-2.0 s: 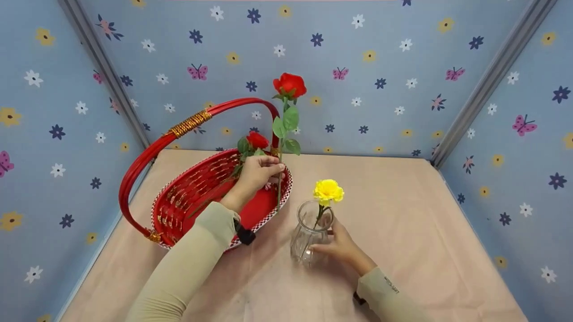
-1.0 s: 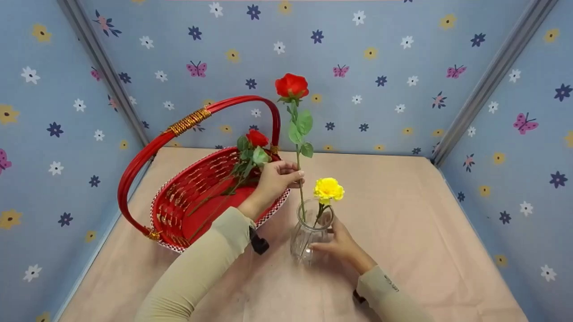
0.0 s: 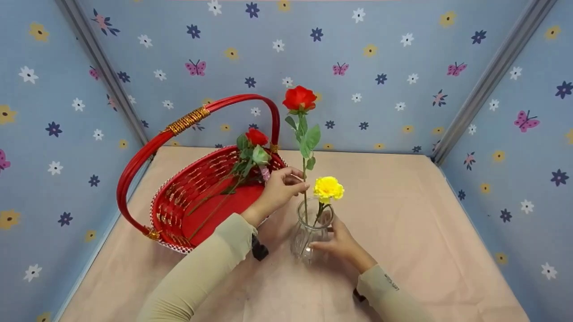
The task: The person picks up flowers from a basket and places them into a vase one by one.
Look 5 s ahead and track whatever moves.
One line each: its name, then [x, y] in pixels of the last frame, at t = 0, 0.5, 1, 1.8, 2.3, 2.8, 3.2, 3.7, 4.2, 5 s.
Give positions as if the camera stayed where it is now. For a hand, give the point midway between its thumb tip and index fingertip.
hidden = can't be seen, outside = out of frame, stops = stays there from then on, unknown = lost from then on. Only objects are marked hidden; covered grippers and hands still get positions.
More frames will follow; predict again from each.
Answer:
red rose with light green leaves: [304, 146] [299, 154] [304, 162] [311, 176] stops
left hand: [301, 178] [299, 181] [302, 188] [293, 186] [283, 173] [268, 160] [258, 157] [246, 164] [239, 170] [230, 183]

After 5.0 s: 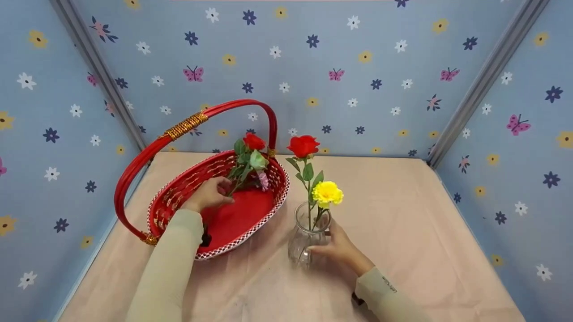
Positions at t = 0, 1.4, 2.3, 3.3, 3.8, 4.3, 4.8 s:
pale green rose: [241, 179] [240, 178] [244, 171] [256, 161] [262, 154] [262, 150] [272, 145]
left hand: [227, 188] [217, 197] [221, 187] [235, 175] [245, 170] [256, 169] [268, 166]

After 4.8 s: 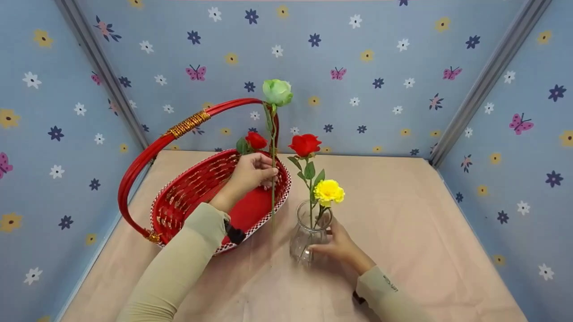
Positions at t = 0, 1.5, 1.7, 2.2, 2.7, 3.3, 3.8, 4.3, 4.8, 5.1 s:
pale green rose: [273, 141] [283, 147] [285, 153] [288, 159] [291, 165] [300, 169] [311, 173] [313, 178] [304, 181] [304, 180]
left hand: [270, 164] [287, 163] [287, 167] [290, 174] [292, 176] [296, 177] [304, 182] [309, 191] [300, 194] [293, 192]

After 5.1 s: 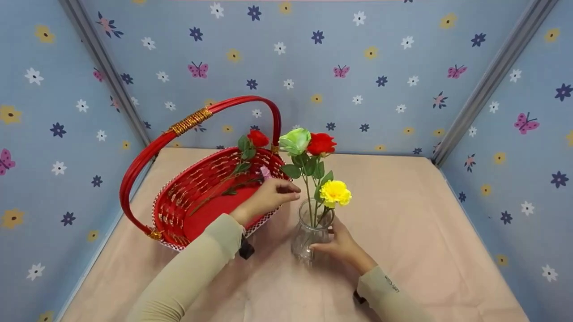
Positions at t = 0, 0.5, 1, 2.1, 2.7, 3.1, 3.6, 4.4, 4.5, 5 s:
left hand: [295, 190] [280, 179] [262, 169] [233, 166] [222, 175] [220, 179] [220, 182] [225, 185] [225, 185] [229, 180]

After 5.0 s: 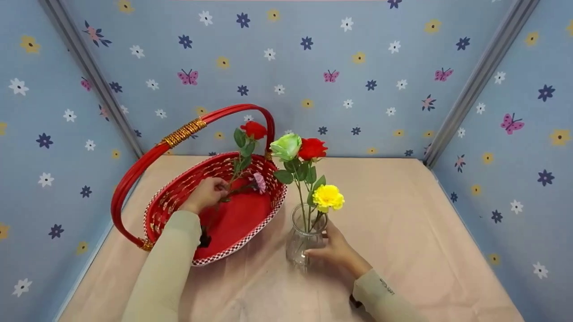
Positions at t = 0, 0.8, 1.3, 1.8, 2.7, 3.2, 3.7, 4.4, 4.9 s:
red rose with dark green leaves: [239, 165] [249, 164] [252, 160] [255, 154] [266, 146] [276, 139] [291, 133] [314, 148] [321, 155]
left hand: [222, 187] [229, 185] [235, 182] [241, 178] [254, 176] [266, 174] [284, 169] [303, 177] [307, 184]

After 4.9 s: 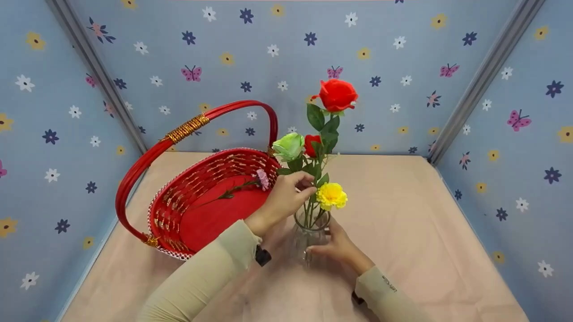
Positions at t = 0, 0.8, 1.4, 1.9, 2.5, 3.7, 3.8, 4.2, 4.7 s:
red rose with dark green leaves: [324, 152] [329, 161] [334, 176] stops
left hand: [310, 181] [308, 193] [294, 189] [277, 181] [262, 173] [238, 166] [236, 167] [228, 175] [222, 184]

